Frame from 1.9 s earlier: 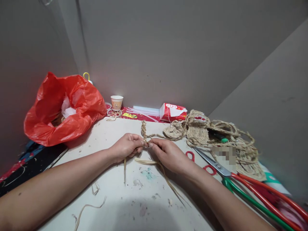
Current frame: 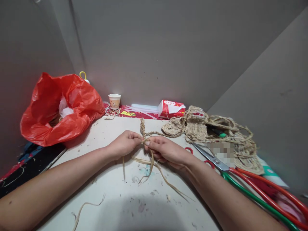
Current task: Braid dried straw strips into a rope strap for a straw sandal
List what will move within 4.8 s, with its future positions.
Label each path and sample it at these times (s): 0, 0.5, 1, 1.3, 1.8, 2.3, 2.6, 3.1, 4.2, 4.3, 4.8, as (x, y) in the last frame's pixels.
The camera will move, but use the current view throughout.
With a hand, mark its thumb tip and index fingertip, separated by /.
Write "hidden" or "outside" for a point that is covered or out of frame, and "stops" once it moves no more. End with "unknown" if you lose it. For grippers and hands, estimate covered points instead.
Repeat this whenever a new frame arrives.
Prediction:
left hand: (144, 143)/(146, 148) (147, 142)/(146, 149) (142, 144)/(143, 147) (142, 142)/(143, 149) (144, 140)/(140, 142) (142, 140)/(138, 142) (141, 140)/(138, 142) (142, 140)/(138, 143) (146, 141)/(141, 145) stops
right hand: (144, 143)/(147, 150) (146, 145)/(145, 152) (145, 145)/(145, 153) (147, 146)/(145, 153) (153, 138)/(153, 145) (158, 144)/(159, 151) (142, 162)/(142, 166) (149, 139)/(153, 142) (145, 143)/(149, 152) (146, 144)/(150, 152) (148, 145)/(152, 154)

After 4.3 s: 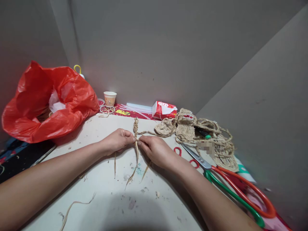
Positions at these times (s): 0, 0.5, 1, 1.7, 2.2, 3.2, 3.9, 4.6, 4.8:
left hand: (139, 140)/(133, 144) (138, 141)/(134, 146) (136, 143)/(131, 145) (138, 143)/(130, 144) (138, 140)/(135, 143) (134, 148)/(136, 153) (136, 135)/(135, 139) (137, 144)/(136, 149) (138, 145)/(136, 148)
right hand: (139, 143)/(142, 151) (141, 144)/(144, 152) (138, 143)/(143, 151) (142, 151)/(139, 150) (144, 131)/(145, 140) (135, 141)/(139, 152) (136, 141)/(140, 146) (138, 146)/(140, 154) (139, 146)/(142, 154)

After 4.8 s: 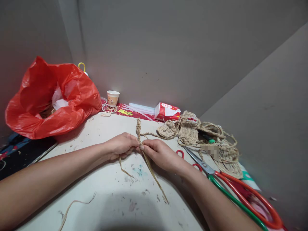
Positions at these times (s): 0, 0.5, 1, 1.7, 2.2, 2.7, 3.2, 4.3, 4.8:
left hand: (140, 146)/(138, 149) (140, 146)/(137, 150) (140, 145)/(137, 149) (142, 144)/(135, 148) (138, 154)/(138, 160) (134, 143)/(137, 148) (135, 145)/(134, 150) (141, 144)/(139, 153) (142, 147)/(136, 151)
right hand: (141, 147)/(144, 155) (139, 147)/(140, 157) (134, 167)/(144, 178) (138, 141)/(150, 151) (135, 144)/(146, 155) (137, 144)/(144, 153) (139, 145)/(144, 152) (139, 147)/(142, 156) (144, 147)/(146, 156)

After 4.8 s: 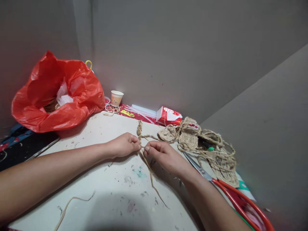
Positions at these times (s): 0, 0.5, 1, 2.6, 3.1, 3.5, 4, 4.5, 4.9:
wide pale straw strip: hidden hidden hidden hidden (28, 77) (27, 60) (90, 221) (131, 200) (158, 194)
left hand: (144, 148)/(138, 152) (144, 146)/(139, 150) (148, 146)/(143, 153) (67, 101)/(65, 100) (16, 71)/(28, 72) outside (99, 197)/(106, 177) (134, 169)/(125, 170) (143, 149)/(136, 148)
right hand: (145, 149)/(147, 157) (138, 168)/(145, 178) (140, 143)/(146, 154) unknown

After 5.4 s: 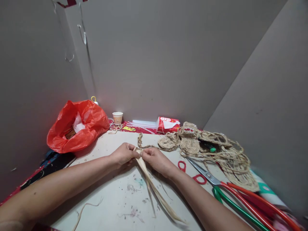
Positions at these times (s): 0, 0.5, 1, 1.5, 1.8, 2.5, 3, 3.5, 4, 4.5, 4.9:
wide pale straw strip: (155, 190) (123, 195) (86, 200) (149, 194) (149, 194) (113, 199) (83, 202) stops
narrow pale straw strip: hidden hidden hidden hidden hidden (146, 197) (147, 194) (128, 187) (128, 171) (124, 167) (125, 174)
thin wispy straw sliver: hidden hidden (152, 192) (153, 192) (154, 192) (158, 192) (157, 197) (130, 187) stops
right hand: (139, 155)/(148, 159) (144, 153)/(150, 158) (141, 150)/(147, 157) (140, 150)/(146, 159) (140, 152)/(146, 159) (143, 154)/(148, 158) (138, 152)/(145, 160) (139, 152)/(139, 160) (141, 151)/(143, 160) stops

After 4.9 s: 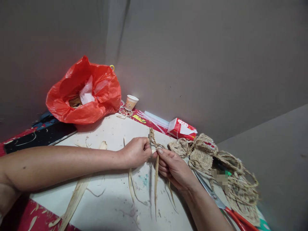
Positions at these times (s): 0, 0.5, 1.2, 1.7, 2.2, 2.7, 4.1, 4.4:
narrow pale straw strip: (131, 167) (122, 166) (121, 165) (121, 164) (126, 158) stops
left hand: (150, 152)/(147, 153) (148, 151)/(148, 151) (151, 153)/(153, 160) (152, 154)/(153, 160) (157, 154)/(149, 153) (152, 150)/(149, 153) (154, 154)/(151, 153) (156, 155)/(152, 153)
right hand: (158, 149)/(155, 158) (155, 150)/(156, 161) (155, 151)/(156, 163) (153, 154)/(153, 163) (152, 156)/(156, 166) stops

